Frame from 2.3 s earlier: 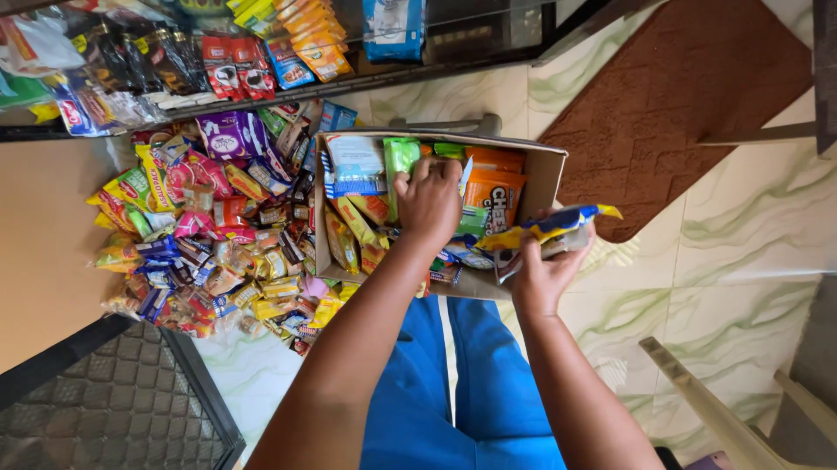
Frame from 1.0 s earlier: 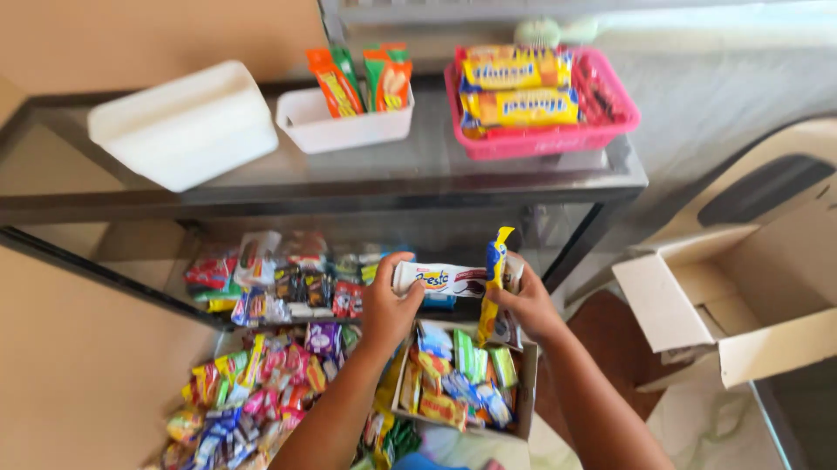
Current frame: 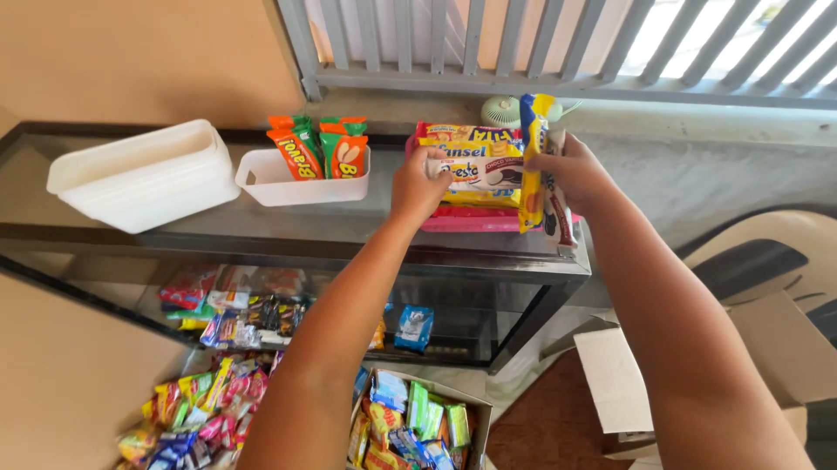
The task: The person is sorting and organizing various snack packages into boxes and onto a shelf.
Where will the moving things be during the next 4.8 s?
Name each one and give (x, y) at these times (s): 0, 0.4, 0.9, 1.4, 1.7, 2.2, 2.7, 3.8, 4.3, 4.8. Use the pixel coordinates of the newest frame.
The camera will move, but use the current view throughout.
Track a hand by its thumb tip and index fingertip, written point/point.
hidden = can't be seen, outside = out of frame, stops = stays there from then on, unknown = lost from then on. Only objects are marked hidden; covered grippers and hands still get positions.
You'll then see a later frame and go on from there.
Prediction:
yellow Hansel crackers pack: (532, 159) (546, 148) (513, 153) (483, 163) (483, 163) (483, 163) (483, 163) (483, 163) (483, 163) hidden
white Presto cookie pack: (476, 171) (452, 183) (486, 209) (481, 194) (409, 201) (436, 220) (478, 194) (494, 189) (494, 182) hidden
white Presto cookie pack: (558, 196) (577, 184) (586, 142) (529, 127) (511, 192) (465, 187) (490, 174) (490, 174) (490, 174) hidden
pale blue Rebisco cracker pack: (388, 390) (388, 390) (388, 390) (388, 390) (388, 390) (388, 390) (388, 390) (388, 390) (388, 390) (405, 382)
left hand: (450, 172)/(440, 156) (412, 170)/(412, 157) (445, 185)/(449, 175) (435, 182)/(438, 172) (362, 202)/(359, 192) (385, 212)/(385, 202) (446, 189)/(438, 183) (465, 202)/(451, 160) (462, 196)/(445, 160) (450, 323)/(454, 314)
right hand: (530, 163)/(532, 141) (529, 167)/(522, 122) (502, 181)/(483, 142) (533, 144)/(522, 117) (494, 187)/(470, 164) (469, 190)/(472, 166) (501, 183)/(499, 154) (533, 200)/(529, 161) (533, 205)/(537, 171) (474, 330)/(469, 320)

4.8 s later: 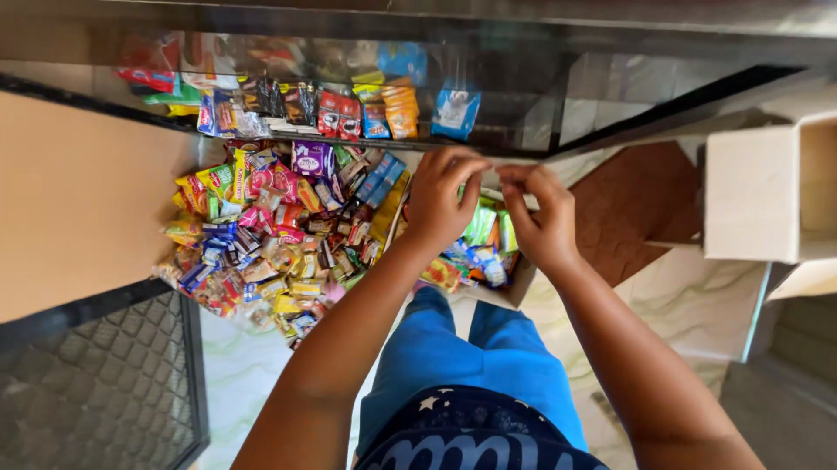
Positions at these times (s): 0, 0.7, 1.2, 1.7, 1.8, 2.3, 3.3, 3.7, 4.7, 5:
blue and cream SkyFlakes pack: hidden (465, 247) (461, 233) (472, 221) (472, 222) (490, 219) (481, 211) (481, 211) (483, 220) (491, 220)
pale blue Rebisco cracker pack: (432, 211) (443, 195) (477, 235) (466, 242) stops
orange snack pack: hidden hidden (421, 193) (421, 193) (421, 193) (429, 202) (446, 207) (434, 204) (415, 190) (415, 190)
yellow snack pack with red and green label: hidden hidden (401, 223) (401, 223) (401, 223) (401, 223) (416, 243) (406, 224) hidden hidden
left hand: (476, 176)/(485, 164) (443, 209)/(439, 192) (465, 261)/(465, 259) (450, 247)/(451, 237) (437, 232)/(430, 212) (450, 241)/(447, 225) (406, 241)/(406, 225) (397, 224)/(394, 214) (431, 197)/(415, 181) (429, 199)/(416, 184)
right hand: (510, 187)/(505, 173) (499, 244)/(524, 225) (490, 244)/(508, 233) (472, 238)/(484, 215) (463, 246)/(477, 219) (483, 243)/(495, 222) (453, 251)/(452, 236) (453, 218)/(452, 198) (485, 226)/(503, 198) (498, 217)/(507, 207)

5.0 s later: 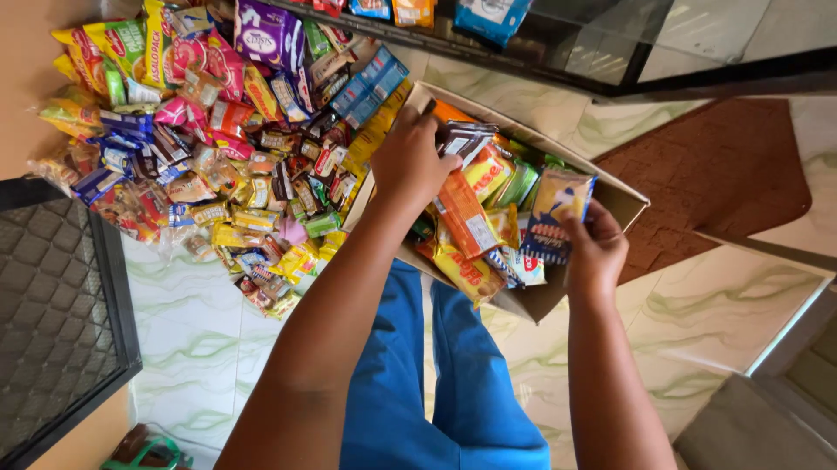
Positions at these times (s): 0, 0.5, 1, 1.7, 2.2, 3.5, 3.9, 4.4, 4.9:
blue and cream SkyFlakes pack: (556, 217) (523, 251) (581, 247) (616, 264) (641, 274) outside hidden hidden hidden
bunch of dark brown snack packs: (464, 141) (497, 247) (552, 254) (581, 253) (606, 261) (587, 280) (426, 219) hidden hidden
pale blue Rebisco cracker pack: (526, 265) (525, 261) (525, 256) (531, 246) (550, 261) outside hidden hidden hidden
left hand: (456, 167)/(438, 136) (495, 288)/(512, 272) (500, 275)/(511, 267) (495, 254)/(509, 245) (534, 253)/(540, 237) outside unknown
right hand: (569, 214)/(583, 196) (539, 234)/(514, 222) (590, 255)/(572, 213) (624, 271)/(604, 239) (652, 281)/(635, 250) (748, 450)/(667, 373) unknown

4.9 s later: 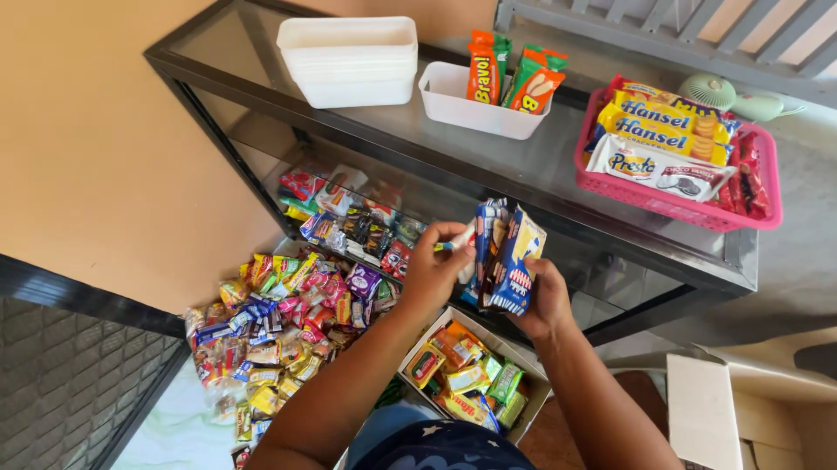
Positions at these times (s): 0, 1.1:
blue and cream SkyFlakes pack: (518, 261) (514, 146)
bunch of dark brown snack packs: (497, 255) (501, 135)
left hand: (471, 248)/(462, 229) (439, 98)/(449, 91)
right hand: (527, 260)/(496, 247) (517, 141)/(516, 125)

